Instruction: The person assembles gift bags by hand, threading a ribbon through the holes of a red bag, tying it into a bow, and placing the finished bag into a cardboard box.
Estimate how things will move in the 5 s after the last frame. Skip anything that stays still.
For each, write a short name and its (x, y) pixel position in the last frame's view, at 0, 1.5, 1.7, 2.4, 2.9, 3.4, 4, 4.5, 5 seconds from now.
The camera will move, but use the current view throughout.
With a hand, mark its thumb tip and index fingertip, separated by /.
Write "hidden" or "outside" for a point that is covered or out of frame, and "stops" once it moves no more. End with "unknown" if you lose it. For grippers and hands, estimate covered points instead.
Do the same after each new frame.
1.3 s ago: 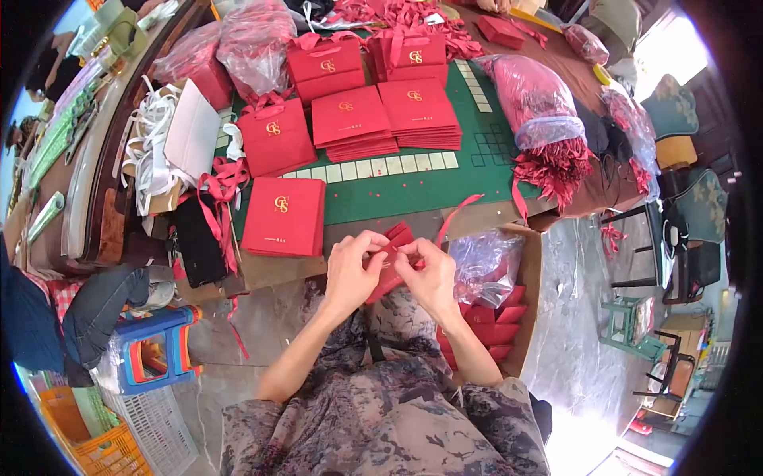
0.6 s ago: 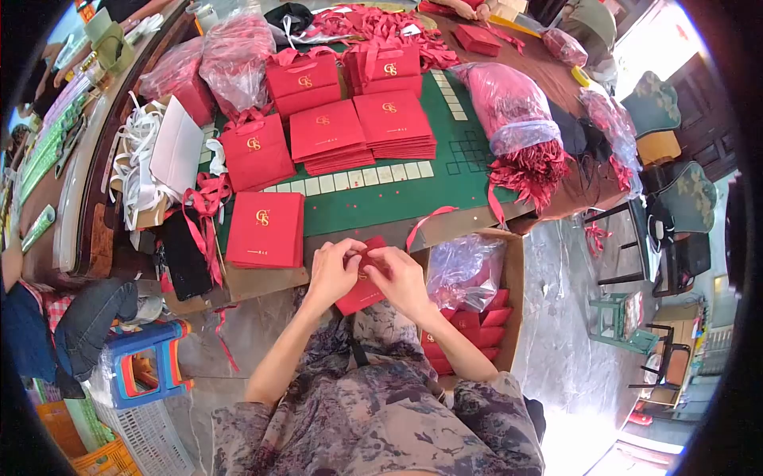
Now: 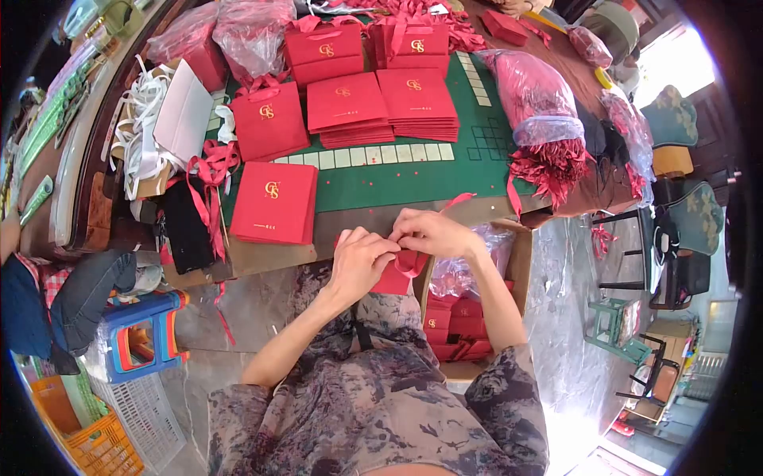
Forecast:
red paper gift bag with gold logo: (391, 268) (385, 233) (386, 236) (382, 243) (385, 245) (387, 243) (388, 245) (394, 243) (397, 243)
red satin ribbon: (429, 238) (423, 204) (419, 204) (400, 203) (397, 206) (399, 211) (400, 214) (402, 213) (408, 209)
left hand: (391, 256)/(395, 248) (360, 219)/(354, 190) (349, 238)/(349, 213) (356, 231)/(361, 213) (354, 229)/(361, 218) (358, 226)/(364, 222) (361, 229)/(368, 227) (362, 231)/(371, 230) (365, 232)/(375, 228)
right hand: (402, 243)/(393, 241) (453, 198)/(464, 203) (453, 197)/(461, 199) (383, 230)/(389, 222) (381, 233)/(382, 226) (383, 236)/(382, 229) stops

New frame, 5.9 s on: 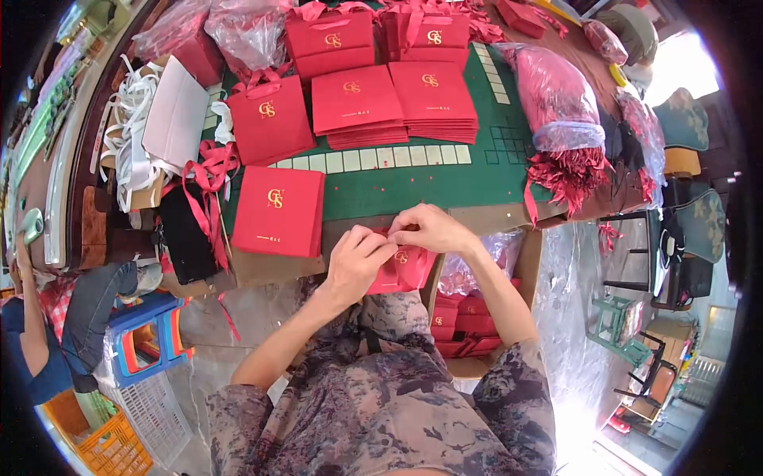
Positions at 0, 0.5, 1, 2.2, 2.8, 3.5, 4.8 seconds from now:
red paper gift bag with gold logo: (397, 262) (395, 267) (400, 265) (396, 249) (407, 256) (375, 223) (394, 226)
red satin ribbon: (409, 264) (415, 264) (418, 237) (409, 224) (435, 194) (405, 168) (409, 171)
red satin ribbon: (529, 201) (529, 201) (529, 201) (529, 201) (529, 201) (523, 186) (458, 210)
left hand: (384, 257)/(394, 247) (381, 242)/(383, 234) (382, 218)/(378, 217) (393, 226)/(382, 197) (390, 277)/(384, 240) (377, 257)/(398, 229) (395, 209)/(394, 185)
right hand: (395, 239)/(393, 238) (389, 223)/(389, 225) (433, 193)/(435, 192) (416, 195)/(411, 196) (446, 167)/(443, 168) (515, 211)/(519, 209) (445, 229)/(442, 215)

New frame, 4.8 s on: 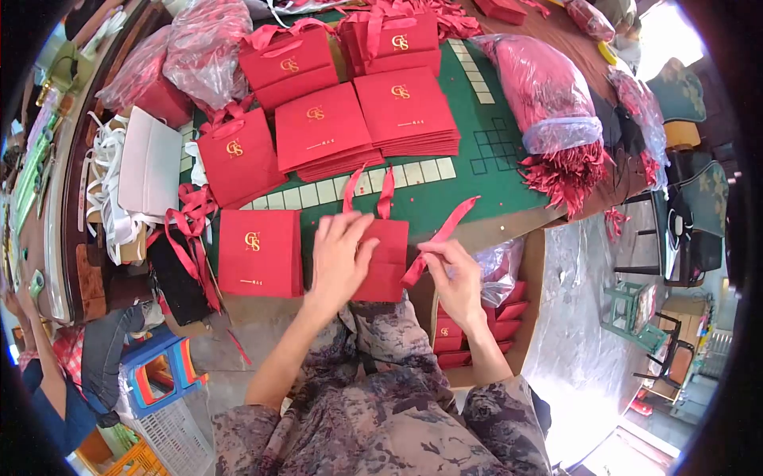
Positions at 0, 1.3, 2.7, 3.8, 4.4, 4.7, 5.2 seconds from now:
red paper gift bag with gold logo: (373, 259) (368, 286) (368, 290) (373, 295) (375, 296) (375, 292) (382, 287)
red satin ribbon: (384, 199) (368, 229) (367, 221) (370, 228) (374, 231) stops
red satin ribbon: (441, 236) (425, 256) (405, 266) (399, 279) (397, 281) (416, 288) (416, 291)
left hand: (373, 241)/(369, 217) (364, 273)/(367, 266) (335, 279)/(336, 253) (340, 278)/(348, 271) (345, 284)/(356, 278) stops
right hand: (428, 258)/(424, 244) (392, 259)/(390, 250) (440, 219)/(444, 217) (370, 292)/(369, 287) (371, 293)/(371, 288) (367, 290)/(367, 284) (361, 284)/(365, 278)

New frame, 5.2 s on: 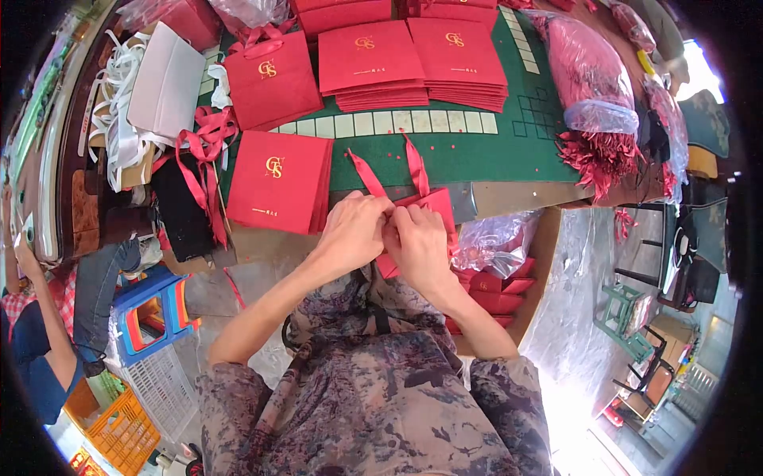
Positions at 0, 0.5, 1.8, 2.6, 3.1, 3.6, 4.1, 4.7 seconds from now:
red paper gift bag with gold logo: (414, 232) (414, 234) (413, 240) (407, 238) (413, 239) (385, 228) (241, 63) (270, 83)
red satin ribbon: (416, 167) (419, 167) (425, 166) (420, 166) (402, 173) (372, 153) hidden hidden
red satin ribbon: (451, 240) (414, 229) (424, 221) (410, 226) (437, 165) (402, 141) (223, 24) (263, 43)
left hand: (376, 218)/(386, 214) (387, 231)/(390, 215) (400, 194)/(394, 189) (414, 204)/(410, 193) (395, 256)/(385, 208) (364, 258)/(354, 202) (223, 83)/(213, 56) (250, 101)/(222, 84)
right hand: (391, 226)/(397, 220) (416, 218)/(418, 209) (430, 182)/(437, 178) (421, 190)/(416, 188) (453, 128)/(445, 132) (411, 105)/(407, 106) (434, 155)/(428, 148) (570, 176)/(576, 164)

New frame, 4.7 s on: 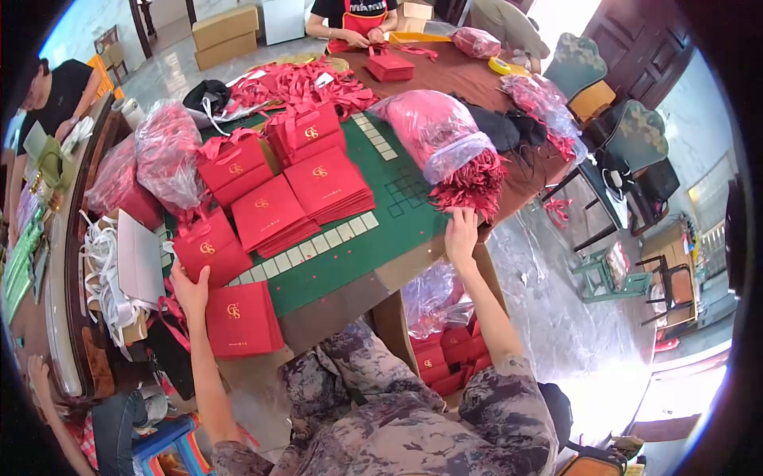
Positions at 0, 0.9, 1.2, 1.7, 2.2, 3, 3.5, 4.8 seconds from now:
red paper gift bag with gold logo: (240, 319) (243, 320) (243, 320) (247, 320) (264, 316) (279, 310) (279, 310) (307, 313)
red satin ribbon: (459, 205) (428, 212) (428, 212) (436, 219) (430, 222) (425, 238) (393, 275) (379, 277)
left hand: (201, 267)/(178, 257) (239, 307)/(223, 285) (243, 306)/(229, 287) (241, 309)/(222, 293) (255, 299)/(236, 287) (424, 207)/(441, 186) (300, 266)/(292, 248) (304, 302)/(303, 289)
right hand: (452, 218)/(450, 207) (421, 239)/(420, 234) (417, 244)/(416, 239) (429, 253)/(432, 247) (419, 258)/(421, 254) (420, 291)/(422, 286) (361, 300)/(358, 291) (319, 299)/(323, 298)

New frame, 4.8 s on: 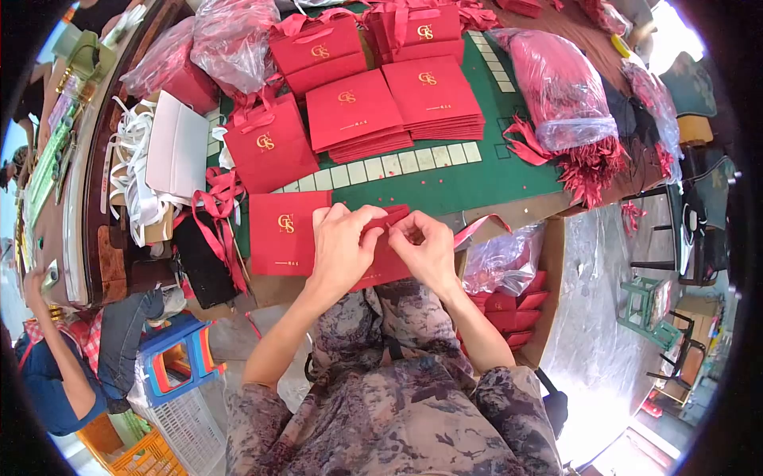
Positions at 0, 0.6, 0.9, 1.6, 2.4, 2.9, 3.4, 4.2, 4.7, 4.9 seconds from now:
red paper gift bag with gold logo: (376, 248) (370, 247) (384, 253) (388, 271) (387, 271) (390, 254) (380, 252) (380, 259) (398, 269) (399, 272)
red satin ribbon: (472, 227) (476, 223) (474, 226) (439, 262) (442, 250) (448, 217) (404, 222) (397, 218) (418, 220) (418, 222)
left hand: (375, 231)/(379, 215) (385, 231)/(393, 218) (389, 237)/(396, 223) (400, 250)/(395, 239) (404, 251)/(399, 244) (393, 221)/(384, 208) (417, 257)/(423, 246) (360, 236)/(352, 219) (377, 243)/(375, 228) (376, 247)/(374, 236)
right hand: (393, 231)/(398, 231) (399, 231)/(405, 231) (401, 230)/(409, 231) (421, 220)/(418, 217) (416, 193)/(416, 192) (487, 230)/(498, 227) (427, 266)/(429, 255) (384, 248)/(380, 242) (394, 244)/(394, 241) (393, 248)/(395, 246)

